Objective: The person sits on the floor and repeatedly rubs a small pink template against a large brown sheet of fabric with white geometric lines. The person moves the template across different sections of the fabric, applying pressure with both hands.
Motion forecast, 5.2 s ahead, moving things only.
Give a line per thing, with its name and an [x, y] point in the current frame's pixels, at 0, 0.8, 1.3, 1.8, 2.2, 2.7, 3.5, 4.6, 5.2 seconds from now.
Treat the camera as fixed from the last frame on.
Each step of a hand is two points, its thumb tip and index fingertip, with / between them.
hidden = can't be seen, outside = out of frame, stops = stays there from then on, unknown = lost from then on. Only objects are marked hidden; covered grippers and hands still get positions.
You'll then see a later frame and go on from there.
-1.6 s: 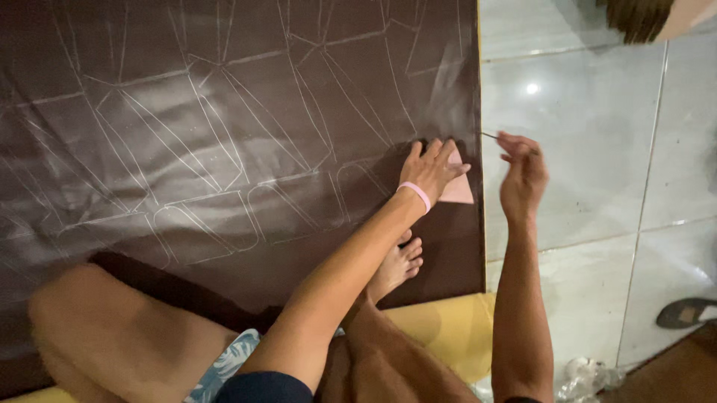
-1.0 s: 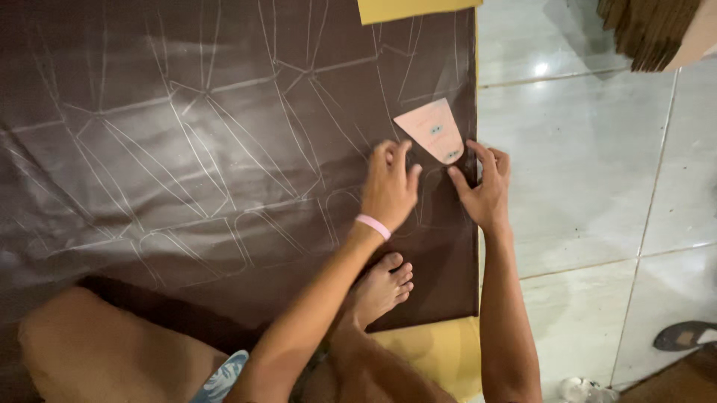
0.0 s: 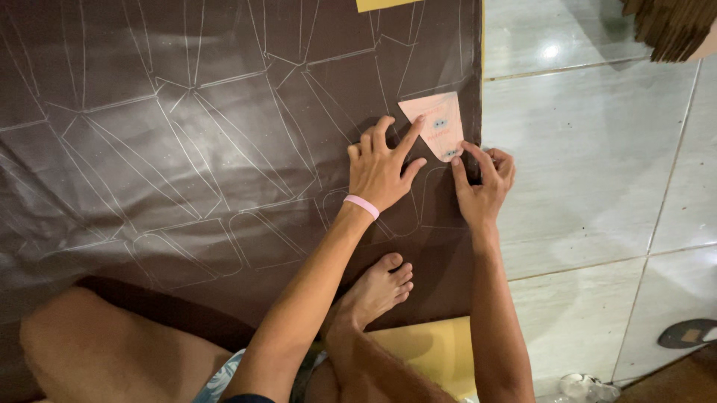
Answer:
pink template: [437, 124] [429, 131] [424, 128] [433, 114] [434, 120] [439, 126] [443, 129] [259, 250] [266, 247]
thin marking pen: hidden hidden [395, 104] [462, 103] [442, 174] [454, 163] [449, 136] hidden hidden
left hand: [423, 163]/[422, 118] [451, 165]/[452, 138] [463, 183]/[465, 155] [446, 155]/[449, 149] [432, 153]/[443, 138] [439, 165]/[442, 107] [440, 173]/[440, 101] [233, 287]/[200, 274] [232, 284]/[203, 276]
right hand: [454, 161]/[466, 146] [445, 177]/[431, 171] [418, 136]/[405, 111] [489, 119]/[478, 119] [473, 188]/[457, 177] [486, 167]/[472, 164] [482, 136]/[464, 134] [380, 276]/[385, 265] [339, 282]/[342, 271]

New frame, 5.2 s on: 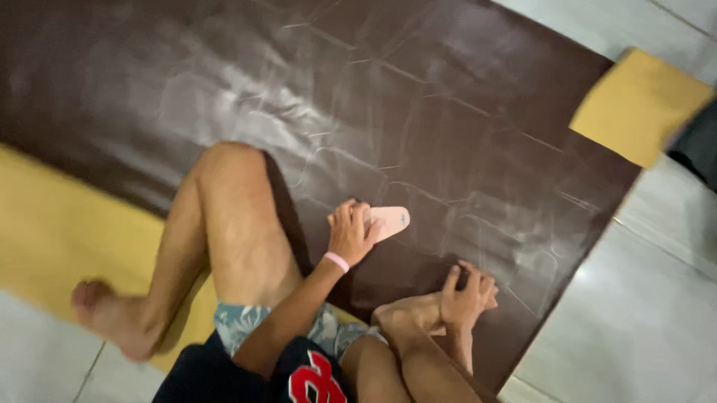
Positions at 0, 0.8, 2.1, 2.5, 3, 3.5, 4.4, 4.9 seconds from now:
pink template: [388, 222] [393, 245] [375, 236] [386, 240] [366, 263] [302, 219] [261, 212] [261, 212]
brown sheet with yellow backing: [314, 151] [314, 151] [314, 151] [314, 151] [314, 151] [314, 151] [290, 183] [305, 189]
left hand: [382, 228]/[367, 208] [238, 135]/[211, 112] [363, 221]/[372, 200] [388, 266]/[391, 238] [365, 279]/[363, 254] [315, 237]/[304, 213] [268, 251]/[265, 212] [260, 289]/[258, 286]
right hand: [455, 276]/[461, 269] [476, 278]/[481, 276] [434, 254]/[444, 235] [487, 280]/[510, 265] [451, 354]/[469, 344] [435, 350]/[452, 343] [444, 315]/[461, 307] [436, 312]/[452, 302]

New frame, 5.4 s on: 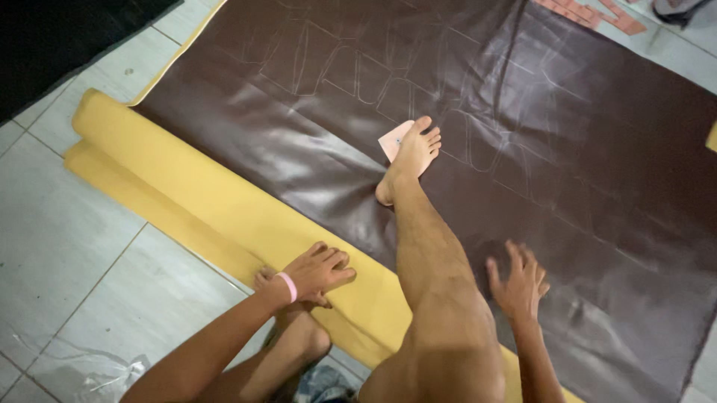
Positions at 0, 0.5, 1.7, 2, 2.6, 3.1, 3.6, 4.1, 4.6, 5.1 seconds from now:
pink template: [395, 141] [395, 141] [395, 141] [395, 141] [395, 141] [395, 141] [395, 141] [395, 141] [369, 85] [360, 97]
brown sheet with yellow backing: [431, 168] [376, 183] [433, 214] [431, 198] [454, 195] [464, 203] [461, 199] [490, 187] stops
left hand: [324, 307]/[349, 275] [309, 294]/[259, 317] [374, 251]/[364, 231] [260, 311]/[235, 290] [308, 203]/[299, 203] [276, 224]/[246, 233] [285, 257]/[240, 241] [360, 137]/[354, 116] [357, 128]/[382, 98] [283, 97]/[312, 78]
right hand: [491, 265]/[510, 245] [509, 212]/[529, 194] [507, 341]/[517, 349] [504, 319]/[522, 304] [495, 326]/[488, 290] [480, 377]/[481, 349] [478, 344]/[475, 317] [433, 269]/[437, 254] [408, 265]/[408, 255] [490, 310]/[500, 307]

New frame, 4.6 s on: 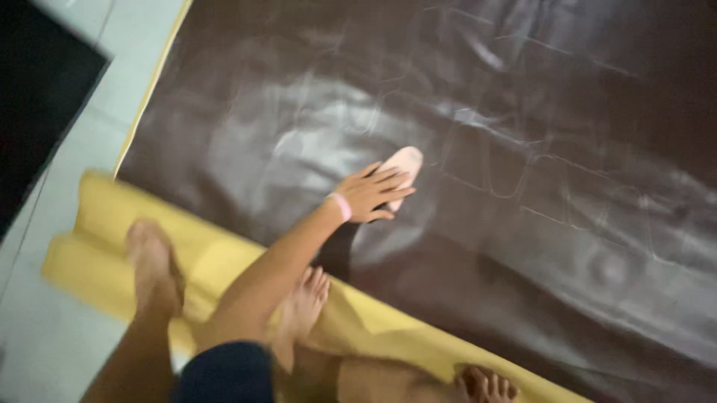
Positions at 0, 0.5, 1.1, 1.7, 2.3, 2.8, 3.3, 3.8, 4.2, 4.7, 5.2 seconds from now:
pink template: [401, 172] [393, 184] [453, 206] [473, 207] [445, 192] [445, 189] [441, 184] [430, 190] [433, 190] [431, 197] [432, 199]
thin marking pen: hidden hidden hidden [529, 254] [513, 234] [514, 229] [512, 223] hidden hidden hidden [408, 203]
left hand: [395, 219]/[417, 187] [319, 207]/[344, 179] [434, 223]/[448, 190] [429, 193]/[440, 169] [422, 193]/[438, 174] [420, 188]/[436, 171] [426, 198]/[430, 168] [422, 209]/[442, 194] [414, 203]/[427, 196] [416, 205]/[428, 193] [421, 225]/[432, 218]
right hand: [470, 347]/[468, 337] [576, 385]/[588, 380] [631, 322]/[646, 310] [466, 230]/[490, 209] [448, 214]/[465, 195] [463, 212]/[465, 190] [457, 209]/[462, 188] [459, 187]/[448, 180] [444, 222]/[454, 197] [457, 204]/[469, 185] [424, 203]/[414, 200]

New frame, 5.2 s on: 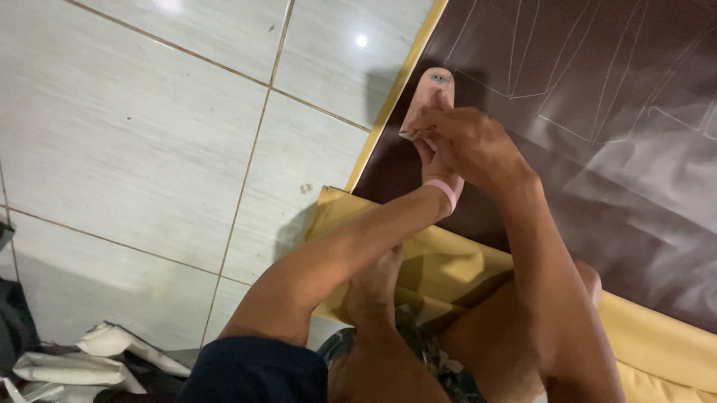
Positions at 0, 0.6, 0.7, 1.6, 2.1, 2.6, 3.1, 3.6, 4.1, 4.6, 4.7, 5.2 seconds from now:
pink template: [431, 103] [445, 106] [451, 112] [450, 121] [448, 119] [436, 106] [496, 134] [509, 130] [509, 129] [505, 132] stops
thin marking pen: [410, 133] hidden hidden [463, 130] [468, 87] [543, 105] hidden hidden hidden hidden hidden hidden
left hand: [415, 142]/[428, 131] [446, 127]/[456, 116] [435, 122]/[453, 113] [432, 133]/[467, 67] [424, 126]/[448, 96] [435, 112]/[430, 72] [467, 147]/[466, 103] [468, 145]/[489, 118] [471, 148]/[489, 116] [482, 152]/[487, 118] [485, 160]/[484, 123] [493, 169]/[512, 151]
right hand: [434, 135]/[419, 130] [500, 132]/[482, 114] [490, 169]/[479, 157] [481, 140]/[476, 132] [498, 99]/[488, 94] [565, 129]/[552, 123] [486, 174]/[527, 148] [496, 170]/[531, 144] [497, 169]/[530, 142] [494, 173]/[525, 145] [495, 173]/[526, 146] [522, 184]/[501, 168]

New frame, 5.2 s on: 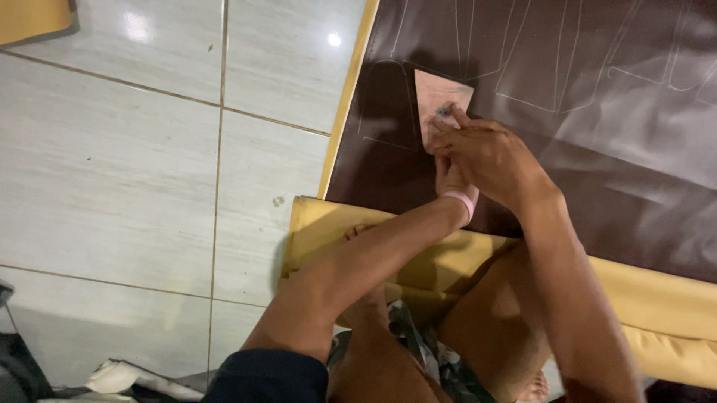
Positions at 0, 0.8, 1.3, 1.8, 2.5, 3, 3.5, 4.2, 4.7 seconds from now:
pink template: [441, 107] [449, 95] [461, 114] [462, 114] [461, 112] [482, 150] [534, 165] [535, 146] [535, 142]
thin marking pen: hidden [513, 87] [455, 160] [469, 151] [472, 112] [650, 203] [628, 200] [604, 197] [603, 192]
left hand: [441, 148]/[456, 126] [451, 135]/[461, 111] [447, 145]/[469, 103] [442, 145]/[469, 103] [446, 143]/[464, 93] [484, 181]/[462, 161] [502, 146]/[506, 134] [492, 144]/[527, 130] [501, 143]/[532, 128]
right hand: [466, 162]/[443, 148] [537, 93]/[524, 87] [484, 175]/[472, 172] [504, 163]/[488, 152] [503, 114]/[494, 113] [680, 231]/[664, 222] [532, 207]/[568, 176] [530, 183]/[553, 159] [531, 179]/[555, 154]

